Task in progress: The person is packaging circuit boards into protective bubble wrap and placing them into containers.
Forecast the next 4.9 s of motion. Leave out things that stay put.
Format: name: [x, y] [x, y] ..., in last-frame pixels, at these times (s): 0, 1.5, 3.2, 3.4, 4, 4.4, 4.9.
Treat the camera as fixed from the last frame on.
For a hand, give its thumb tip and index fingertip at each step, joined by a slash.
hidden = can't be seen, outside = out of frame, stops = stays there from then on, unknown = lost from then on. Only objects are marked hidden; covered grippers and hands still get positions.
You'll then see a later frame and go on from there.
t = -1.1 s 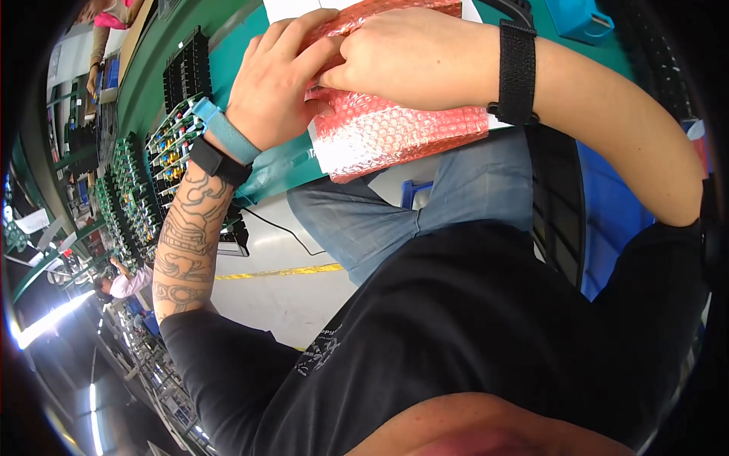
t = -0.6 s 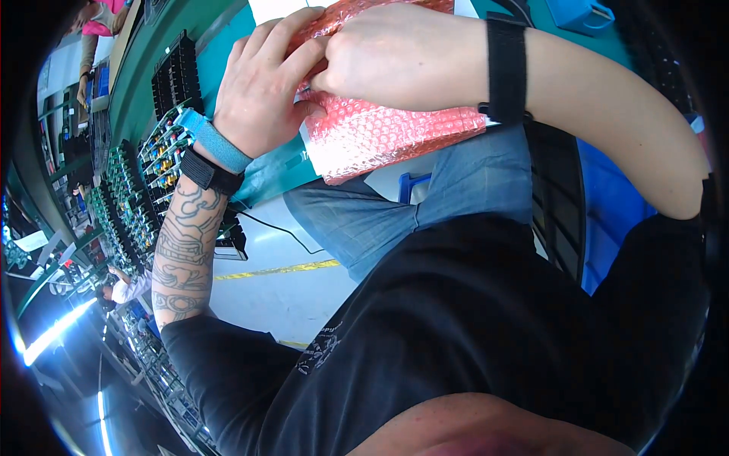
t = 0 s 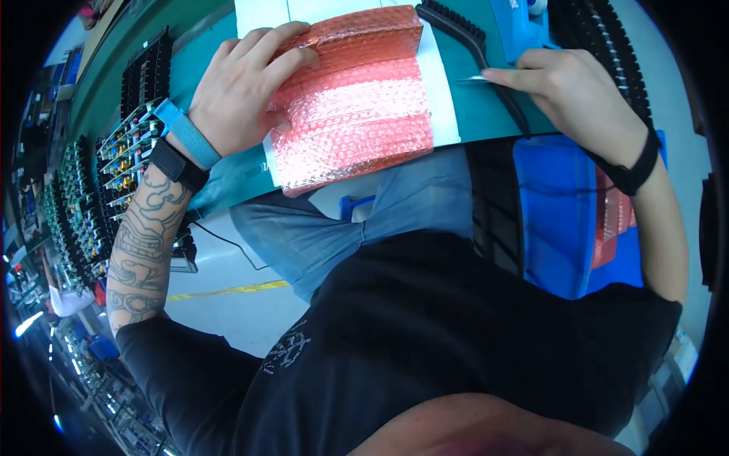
red bubble wrap package: [351, 100] [313, 54] [342, 71] [343, 70] [347, 67] stops
left hand: [278, 104]/[315, 55] [351, 217]/[358, 199] [313, 77]/[298, 63] [309, 76]/[295, 58] [311, 71]/[300, 58] [313, 70]/[300, 54] unknown
right hand: [529, 88]/[497, 68] [342, 50]/[328, 23] [383, 42]/[382, 35] outside [531, 15]/[536, 31] [534, 10]/[540, 24] [546, 10]/[555, 24]

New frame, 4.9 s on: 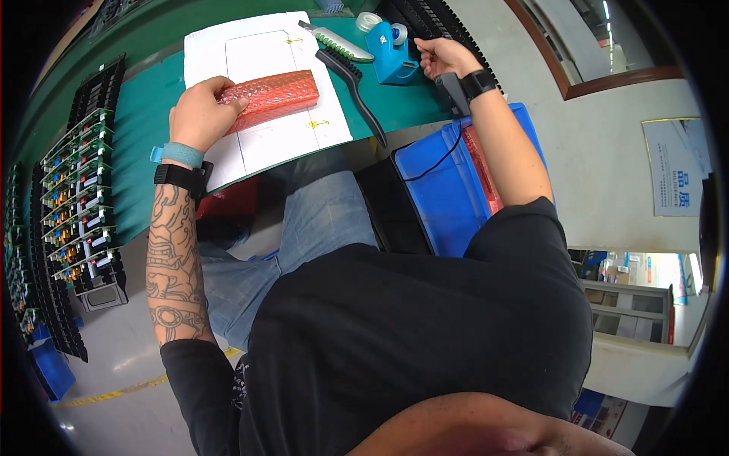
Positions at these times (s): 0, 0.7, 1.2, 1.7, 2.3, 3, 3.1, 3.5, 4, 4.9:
red bubble wrap package: [266, 99] [267, 100] [266, 98] [265, 99] [266, 99] [266, 100] [266, 100] [251, 106] [259, 105] [249, 103]
right hand: [411, 41]/[418, 49] [409, 56]/[415, 71] [413, 67]/[417, 80] [410, 70]/[409, 81] [405, 59]/[406, 80] [404, 76]/[405, 88] [397, 81]/[401, 93] [275, 120]/[289, 101] [266, 102]/[270, 83] [253, 119]/[247, 81]

